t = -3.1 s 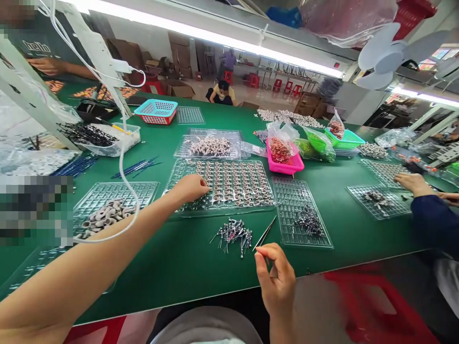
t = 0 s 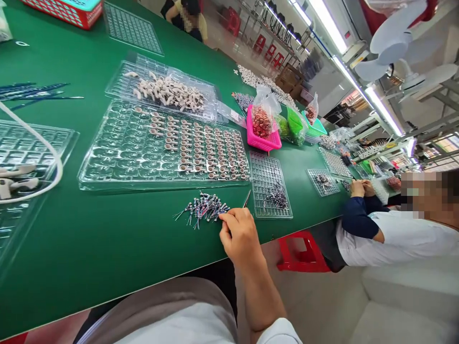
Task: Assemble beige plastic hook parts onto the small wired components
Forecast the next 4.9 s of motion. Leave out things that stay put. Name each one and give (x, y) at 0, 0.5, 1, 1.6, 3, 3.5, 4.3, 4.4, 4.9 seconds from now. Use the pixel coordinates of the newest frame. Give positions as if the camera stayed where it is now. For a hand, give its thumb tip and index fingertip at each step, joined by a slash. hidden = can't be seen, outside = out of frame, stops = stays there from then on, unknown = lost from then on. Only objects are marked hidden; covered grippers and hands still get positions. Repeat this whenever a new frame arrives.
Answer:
beige plastic hook part: hidden (169, 232) (187, 219) (192, 211) (176, 225) (178, 226) (176, 222) (176, 220) (178, 223)
small wired component: hidden hidden hidden (217, 219) (203, 235) stops
right hand: (229, 222)/(219, 217) (221, 218)/(222, 220) (228, 219)/(224, 221) (228, 224)/(222, 221) (212, 239)/(208, 236) (212, 234)/(211, 229) (217, 232)/(214, 231) (218, 232)/(214, 231) (214, 235)/(211, 232)

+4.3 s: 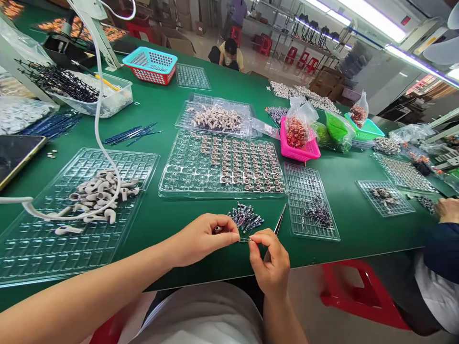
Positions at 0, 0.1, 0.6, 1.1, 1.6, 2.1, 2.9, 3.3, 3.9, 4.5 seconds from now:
beige plastic hook part: (219, 229) (219, 228) (221, 231) (221, 230) (223, 230) (236, 228) (236, 229) (236, 232) (238, 235) (241, 238)
left hand: (242, 235)/(235, 244) (242, 233)/(235, 243) (246, 243)/(233, 247) (245, 243)/(235, 246) (246, 240)/(236, 243) (242, 235)/(244, 236) (242, 236)/(245, 235) (238, 236)/(245, 229) (239, 237)/(240, 237) (242, 243)/(244, 241)

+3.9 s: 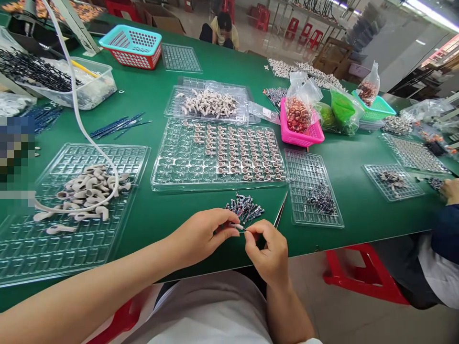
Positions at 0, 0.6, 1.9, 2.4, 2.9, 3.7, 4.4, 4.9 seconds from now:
beige plastic hook part: (237, 226) (240, 230) (246, 227) (244, 227) hidden hidden hidden hidden
beige plastic hook part: hidden hidden hidden hidden hidden hidden (227, 198) (218, 204)
left hand: (237, 229)/(239, 228) (240, 235)/(243, 232) (241, 239)/(242, 229) (235, 232)/(237, 234) (106, 192)/(110, 194) (222, 173)/(223, 171) (229, 200)/(223, 202) (223, 212)/(227, 210)
right hand: (249, 234)/(247, 237) (248, 237)/(244, 232) (255, 233)/(253, 237) (253, 233)/(252, 236) (249, 238)/(247, 233) (251, 236)/(247, 235) (254, 236)/(248, 236) (242, 235)/(233, 231)

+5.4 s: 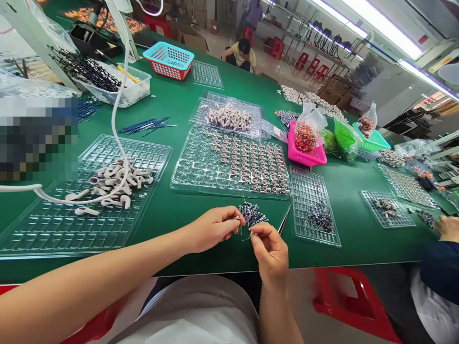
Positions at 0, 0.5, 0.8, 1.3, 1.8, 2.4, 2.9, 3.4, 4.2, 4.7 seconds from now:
beige plastic hook part: (236, 220) (243, 227) (245, 224) (242, 222) (242, 225) (238, 225) (240, 224) (240, 228) (247, 223) (248, 225)
small wired component: (247, 236) (258, 237) (259, 236) (254, 236) (254, 237) (255, 237) (255, 238) (256, 239) (256, 230) (256, 232)
left hand: (241, 225)/(243, 226) (260, 234)/(250, 243) (265, 235)/(250, 240) (260, 229)/(247, 236) (258, 233)/(245, 238) (254, 234)/(246, 241) (258, 237)/(244, 237) (256, 236)/(246, 239) (255, 221)/(248, 229) (253, 222)/(250, 228)
right hand: (255, 236)/(252, 231) (260, 241)/(261, 235) (261, 243)/(262, 237) (258, 244)/(257, 242) (261, 243)/(259, 243) unknown

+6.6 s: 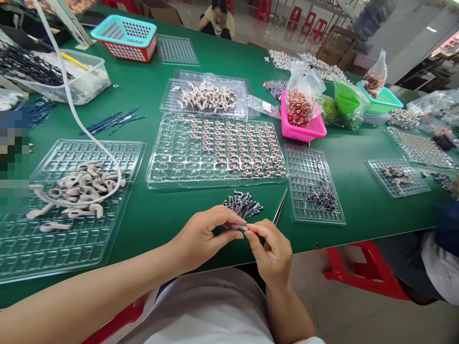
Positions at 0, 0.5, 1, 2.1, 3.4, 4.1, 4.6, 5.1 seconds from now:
beige plastic hook part: (240, 227) (242, 231) (241, 233) (133, 180) hidden hidden hidden hidden
beige plastic hook part: hidden hidden hidden hidden (202, 159) (222, 209) (221, 211) (215, 223)
small wired component: hidden hidden hidden hidden hidden hidden (249, 224) (236, 230)
left hand: (241, 231)/(244, 228) (243, 236)/(247, 231) (241, 236)/(247, 234) (119, 187)/(128, 183) (208, 154)/(203, 159) (226, 205)/(227, 208) (222, 215)/(228, 215) (233, 230)/(229, 237)
right hand: (249, 234)/(245, 231) (250, 238)/(248, 233) (249, 238)/(247, 234) (249, 236)/(248, 233) (255, 234)/(252, 230) (263, 221)/(257, 218) (262, 225)/(259, 228) (242, 239)/(234, 240)

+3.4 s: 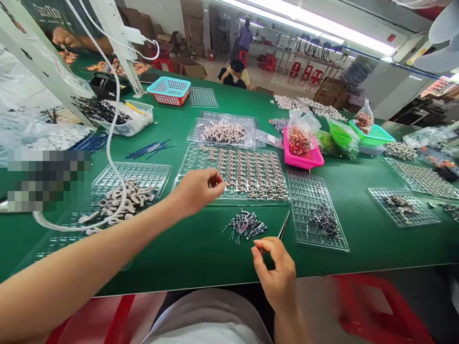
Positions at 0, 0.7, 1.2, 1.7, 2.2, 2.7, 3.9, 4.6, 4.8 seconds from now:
beige plastic hook part: (217, 182) (231, 224) (230, 227) (224, 238) (225, 236) (228, 233) (231, 229) (236, 233) (237, 233)
small wired component: hidden hidden (253, 243) (242, 245) (241, 246) (243, 246) (252, 240) (248, 238) (248, 238)
left hand: (223, 178)/(218, 182) (235, 221)/(235, 225) (231, 231)/(235, 231) (240, 244)/(236, 252) (241, 244)/(233, 252) (243, 242)/(233, 247) (237, 235)/(242, 235) (241, 237)/(246, 236) (241, 237)/(245, 236)
right hand: (259, 251)/(256, 247) (266, 241)/(261, 237) (266, 245)/(263, 248) (247, 255)/(241, 254) (247, 252)/(245, 248) (250, 252)/(248, 251) (258, 249)/(256, 250) (255, 249)/(253, 250) (255, 249)/(252, 250)

